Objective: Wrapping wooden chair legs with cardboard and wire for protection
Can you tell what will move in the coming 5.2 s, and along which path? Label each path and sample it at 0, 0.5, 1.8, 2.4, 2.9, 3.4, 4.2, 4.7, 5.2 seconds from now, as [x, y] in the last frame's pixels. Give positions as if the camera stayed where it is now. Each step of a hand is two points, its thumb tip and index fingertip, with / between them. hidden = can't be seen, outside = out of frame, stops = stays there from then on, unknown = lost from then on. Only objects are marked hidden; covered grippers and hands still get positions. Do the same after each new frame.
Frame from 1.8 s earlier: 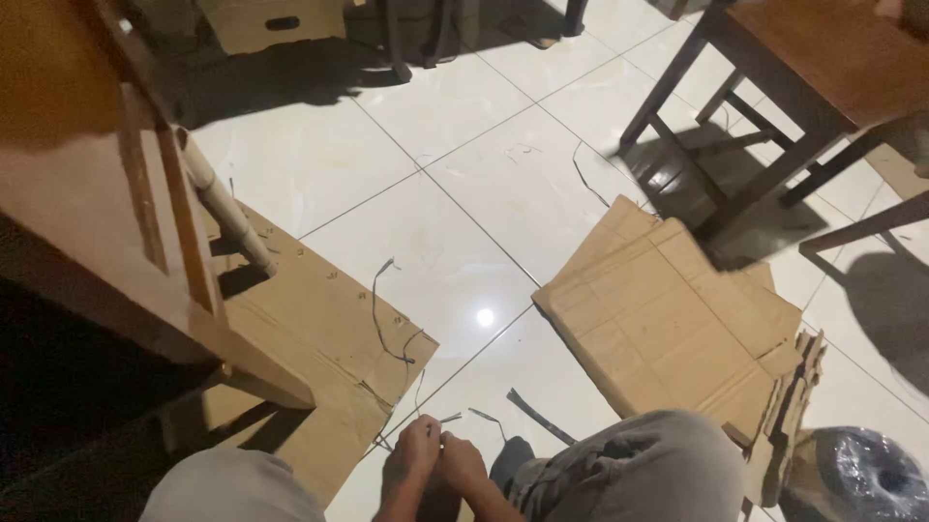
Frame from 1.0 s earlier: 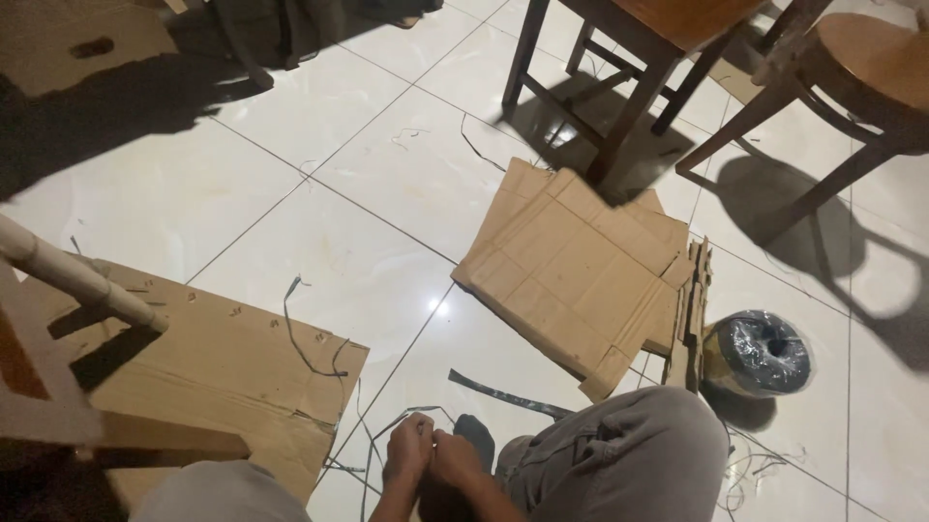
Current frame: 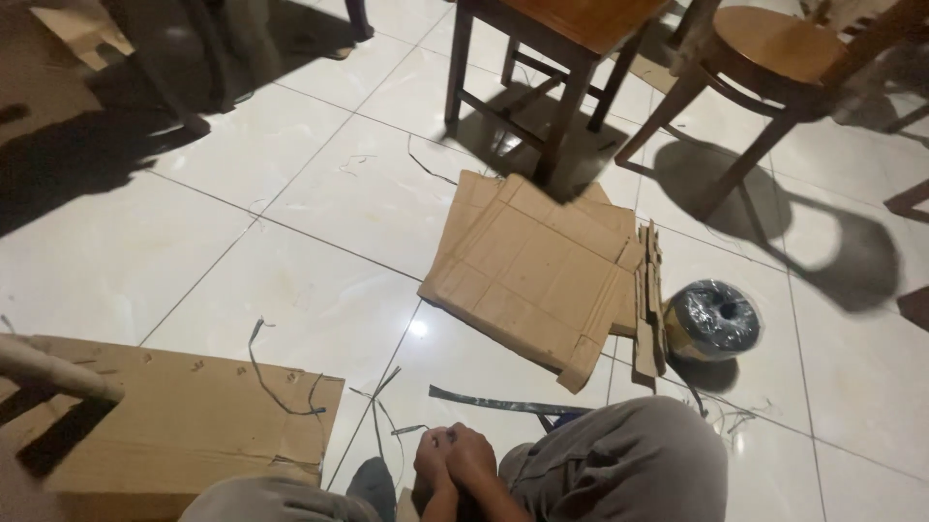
folded cardboard strip: [647, 304] [647, 304] [653, 308] [602, 360] [503, 315] [435, 341] [354, 403] [393, 399] [323, 374]
left hand: [442, 433]/[447, 433] [508, 409]/[511, 409] [545, 406]/[538, 401] [540, 386]/[537, 386] [467, 391]/[468, 382] [428, 413]/[412, 392] [352, 469]/[353, 463] [351, 487]/[357, 477] [295, 493]/[301, 480]
right hand: [439, 432]/[448, 438] [508, 416]/[509, 416] [645, 369]/[649, 358] [560, 410]/[565, 402] [492, 410]/[490, 392] [449, 410]/[435, 438] [407, 422]/[378, 418] [392, 399]/[382, 399] [266, 433]/[286, 385]

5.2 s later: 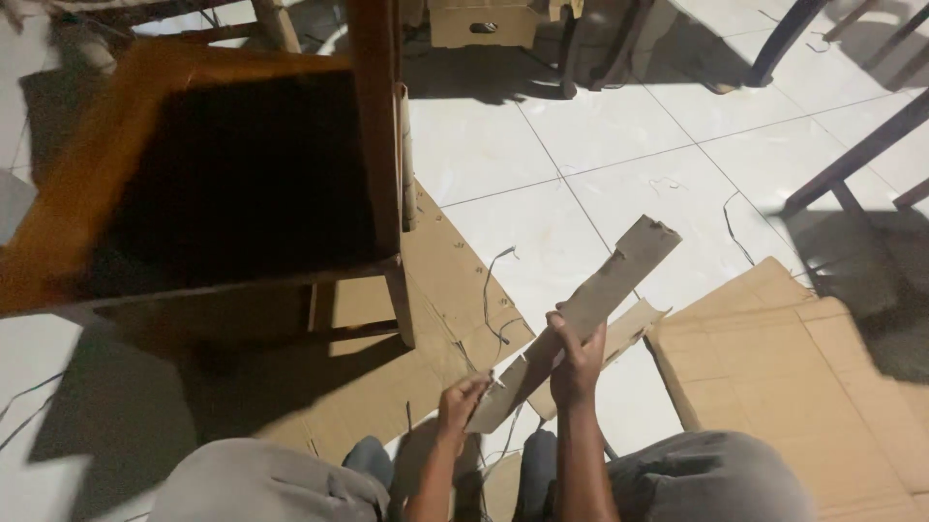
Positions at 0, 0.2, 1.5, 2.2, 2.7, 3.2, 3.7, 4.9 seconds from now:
folded cardboard strip: [578, 319] [510, 320] [401, 294] [399, 298] [398, 298] [389, 307] [388, 306] [386, 318]
short black twine piece: [486, 297] [486, 297] [486, 297] [485, 298] [476, 319] [473, 337] [443, 325] [406, 301]
left hand: [486, 385]/[491, 381] [426, 344]/[434, 336] [422, 311]/[411, 318] [409, 282]/[411, 292] [414, 284]/[411, 296] [414, 299]/[408, 324] [401, 295]/[406, 316] [385, 318]/[384, 299]
right hand: [547, 319]/[570, 300] [476, 342]/[513, 302] [385, 318]/[394, 270] [467, 356]/[479, 340] [468, 390]/[476, 365] [455, 374]/[456, 363] [456, 353]/[455, 351] [379, 309]/[380, 275]

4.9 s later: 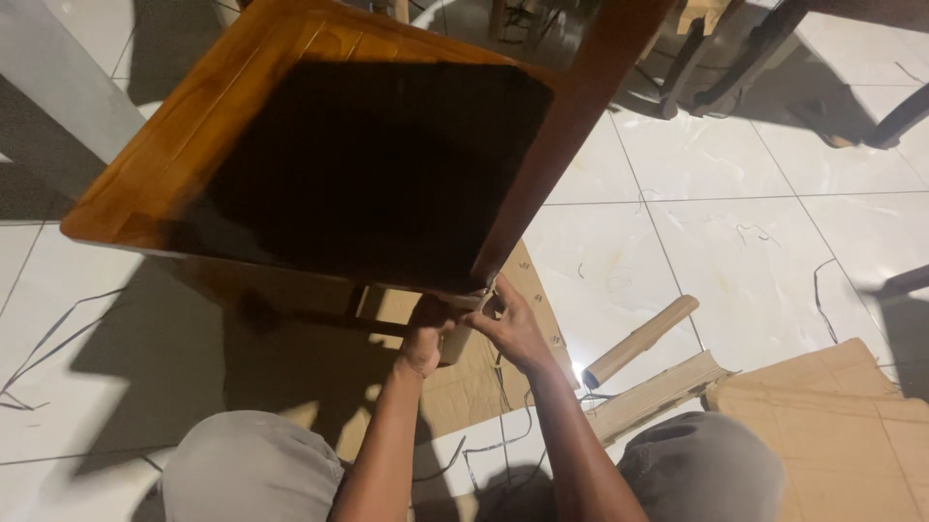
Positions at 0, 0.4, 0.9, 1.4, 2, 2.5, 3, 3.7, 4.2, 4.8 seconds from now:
folded cardboard strip: [459, 326] [452, 328] [455, 321] [463, 302] [460, 310] stops
short black twine piece: [467, 304] [458, 306] [449, 306] [421, 328] [438, 337] [457, 325] [445, 326] [453, 332] [456, 329] [460, 318]
left hand: [453, 322]/[455, 303] [426, 301]/[434, 289] [425, 309]/[438, 321] [450, 321]/[445, 324] [456, 314]/[455, 318] [460, 325]/[460, 326] [467, 327]/[466, 329] [463, 331]/[462, 328] [457, 341]/[458, 332] [462, 332]/[462, 339]
right hand: [459, 319]/[466, 283] [461, 319]/[465, 282] [461, 316]/[465, 286] [456, 312]/[469, 289] [467, 313]/[471, 312] [463, 315]/[464, 320] [460, 338]/[455, 335] [470, 343]/[462, 345] [459, 315]/[460, 326] [468, 333]/[462, 324]

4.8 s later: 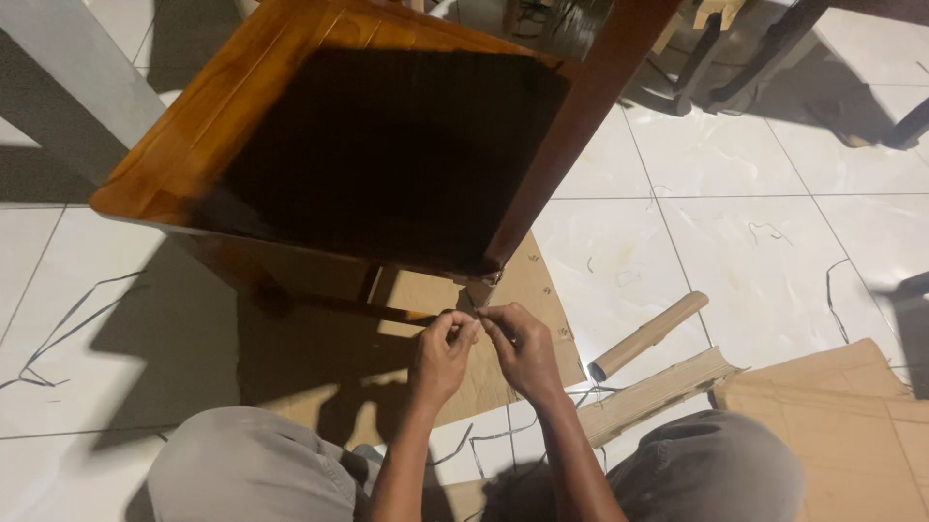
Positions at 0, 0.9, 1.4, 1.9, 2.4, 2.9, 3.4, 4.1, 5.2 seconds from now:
left hand: [475, 324]/[475, 331] [459, 310]/[471, 313] [470, 315]/[480, 318] [475, 324]/[473, 321] [450, 311]/[446, 323] [466, 320]/[479, 333] [466, 323]/[465, 324] [466, 320]/[476, 326] [466, 303]/[482, 314]
right hand: [482, 325]/[476, 316] [486, 320]/[481, 326] [482, 327]/[478, 320] [488, 328]/[484, 317] [509, 303]/[511, 313] [527, 281]/[518, 293] [512, 265]/[516, 278] [493, 305]/[493, 307] [486, 310]/[481, 303]

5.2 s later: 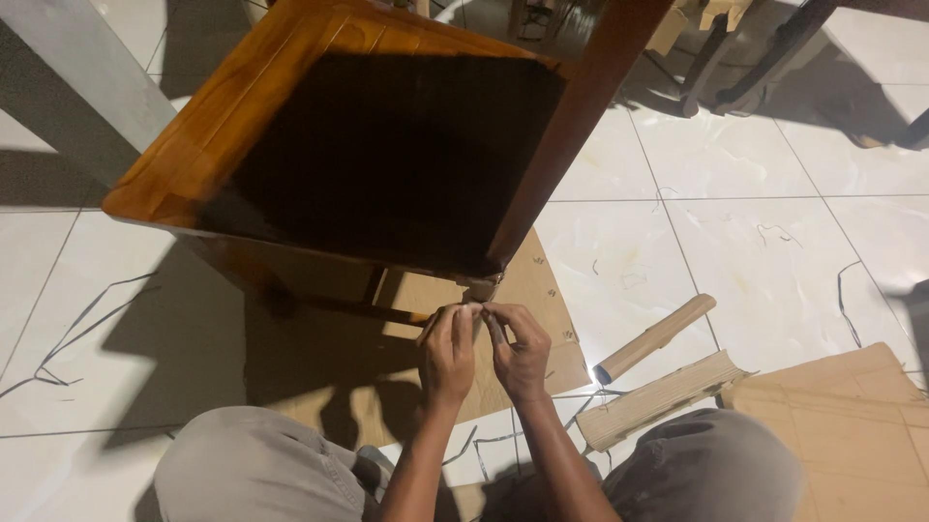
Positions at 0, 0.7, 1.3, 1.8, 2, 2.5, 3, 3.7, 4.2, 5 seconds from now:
short black twine piece: [480, 309] [483, 312] [484, 313] [495, 306] [496, 298] [494, 301] [485, 305] stops
left hand: [467, 306]/[483, 317] [473, 306]/[466, 326] [474, 306]/[470, 328] [480, 310]/[477, 315] [483, 310]/[481, 313] [483, 313]/[484, 314] [481, 318]/[486, 320] [475, 319]/[483, 313] [476, 314]/[481, 308] [469, 308]/[470, 309]
right hand: [487, 314]/[482, 306] [490, 320]/[482, 310] [488, 320]/[482, 312] [493, 314]/[490, 306] [494, 310]/[500, 312] [489, 318]/[488, 308] [484, 320]/[482, 310] [484, 312]/[479, 314] [486, 313]/[482, 314] [492, 313]/[487, 311]

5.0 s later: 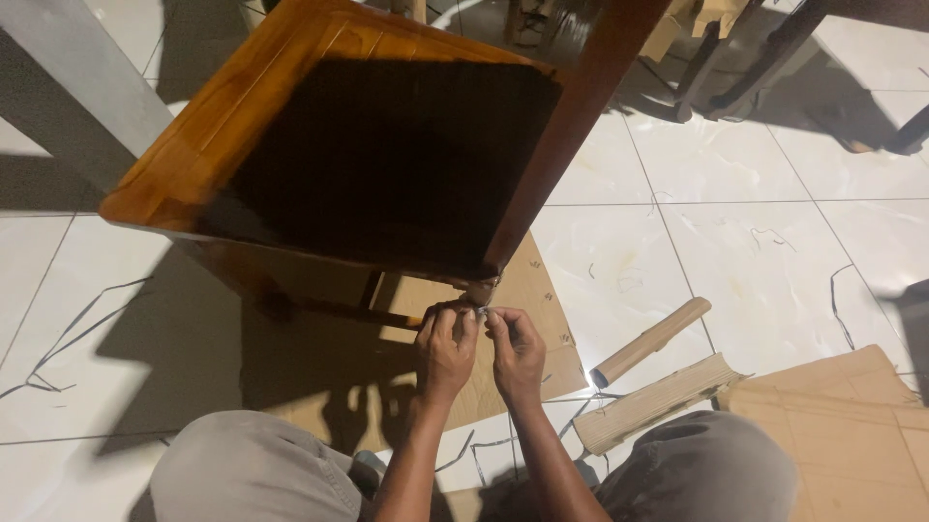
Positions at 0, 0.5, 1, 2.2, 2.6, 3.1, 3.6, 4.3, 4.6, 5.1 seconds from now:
thin black twine piece: [493, 442] [493, 442] [493, 442] [493, 442] [543, 400] [536, 406] [532, 405] [512, 314] [472, 294] [454, 291]
left hand: [470, 311]/[471, 312] [470, 313]/[463, 323] [472, 312]/[467, 322] [508, 315]/[508, 318] [501, 340]/[503, 344] [498, 429]/[500, 414] [484, 446]/[488, 441] [435, 334]/[437, 344] [454, 289]/[461, 300] [436, 297]/[434, 299]
right hand: [493, 316]/[487, 314] [514, 311]/[509, 310] [501, 321]/[499, 326] [559, 350]/[555, 356] [546, 417]/[554, 419] [514, 423]/[518, 438] [513, 414]/[510, 427] [516, 327]/[517, 333] [486, 299]/[488, 302] [486, 300]/[489, 310]

